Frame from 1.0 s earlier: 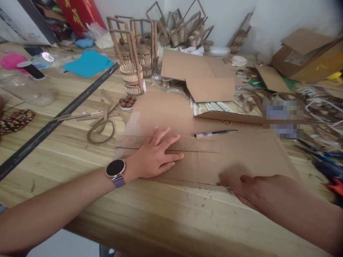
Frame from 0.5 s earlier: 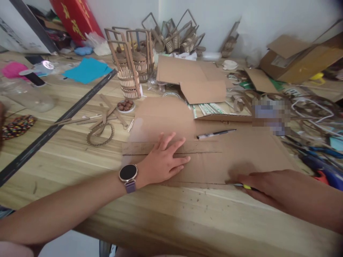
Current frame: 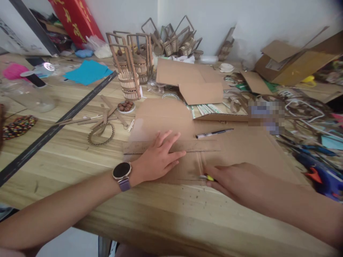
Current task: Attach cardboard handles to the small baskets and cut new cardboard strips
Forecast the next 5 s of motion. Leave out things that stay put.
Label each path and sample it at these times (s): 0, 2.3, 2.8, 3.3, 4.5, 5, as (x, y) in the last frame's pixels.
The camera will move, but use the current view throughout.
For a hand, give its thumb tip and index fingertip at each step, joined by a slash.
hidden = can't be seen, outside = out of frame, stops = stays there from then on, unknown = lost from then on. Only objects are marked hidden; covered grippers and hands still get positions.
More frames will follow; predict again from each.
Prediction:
yellow and black utility knife: hidden hidden (230, 186) (198, 182) hidden hidden
left hand: (177, 159)/(184, 153) (161, 164)/(172, 158) stops

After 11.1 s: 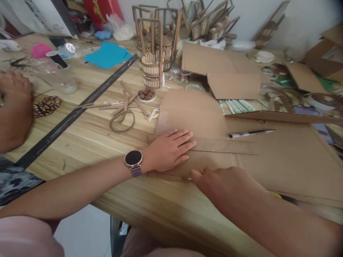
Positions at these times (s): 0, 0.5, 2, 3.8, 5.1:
yellow and black utility knife: (271, 194) (180, 180) (232, 177) (174, 172) (168, 173)
right hand: (215, 184)/(201, 183) (183, 179)/(184, 180) (209, 179)/(200, 181) (188, 173)/(179, 171) (189, 176)/(179, 178)

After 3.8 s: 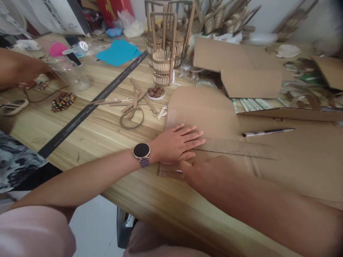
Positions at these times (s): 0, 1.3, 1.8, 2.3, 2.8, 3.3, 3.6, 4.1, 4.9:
yellow and black utility knife: (185, 172) (179, 173) (266, 192) (282, 186) (279, 144) (287, 148) (287, 148) (288, 148) (290, 151)
large cardboard sheet with marked lines: (255, 156) (255, 156) (255, 156) (255, 156) (255, 156) (258, 154) (237, 150) (267, 156) (270, 162)
black pen: (267, 132) (267, 132) (267, 132) (267, 132) (267, 132) (267, 130) (251, 126) (284, 132) (276, 140)
flat cardboard strip: (219, 146) (219, 146) (219, 146) (219, 146) (219, 146) (214, 135) (197, 130) (230, 132) (227, 126)
left hand: (194, 155)/(203, 141) (194, 155)/(203, 141) (194, 154)/(204, 141) (193, 153)/(203, 140) (191, 145)/(196, 135) (181, 173)/(185, 161) (194, 208)/(200, 198) (201, 174)/(209, 177) (192, 165)/(195, 171)
right hand: (197, 174)/(188, 171) (199, 177)/(187, 177) (231, 183)/(217, 184) (257, 175)/(258, 178) (272, 169)/(262, 161) outside outside outside outside

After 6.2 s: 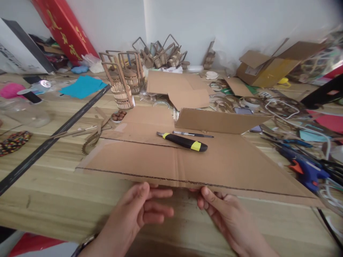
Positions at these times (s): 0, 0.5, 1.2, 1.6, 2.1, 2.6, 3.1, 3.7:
yellow and black utility knife: (183, 141) (182, 142) (182, 142) (181, 145) (181, 145) (180, 146) (175, 147) (174, 148)
large cardboard sheet with marked lines: (190, 155) (190, 155) (189, 153) (189, 156) (188, 156) (187, 157) (183, 158) (180, 159)
black pen: (193, 134) (192, 134) (192, 134) (192, 134) (192, 135) (191, 135) (188, 136) (187, 137)
left hand: (156, 184)/(158, 192) (180, 190)/(183, 163) (172, 176)/(185, 169) (171, 181)/(185, 174) (152, 181)/(167, 171) (111, 182)/(133, 170) (108, 181)/(128, 171) (103, 182)/(127, 172)
right hand: (201, 188)/(195, 194) (199, 187)/(197, 201) (214, 183)/(199, 189) (236, 187)/(232, 193) (238, 189)/(241, 200) (236, 189)/(242, 205) unknown

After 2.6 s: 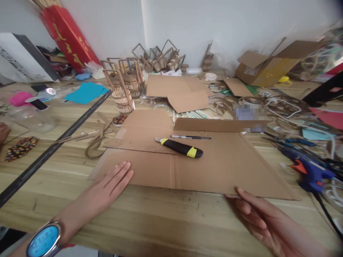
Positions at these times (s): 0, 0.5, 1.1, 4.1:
large cardboard sheet with marked lines: (188, 159) (183, 160) (181, 161) (176, 158)
left hand: (113, 184)/(134, 173) (110, 184)/(128, 174) (105, 185)/(129, 175) (117, 190)/(130, 175)

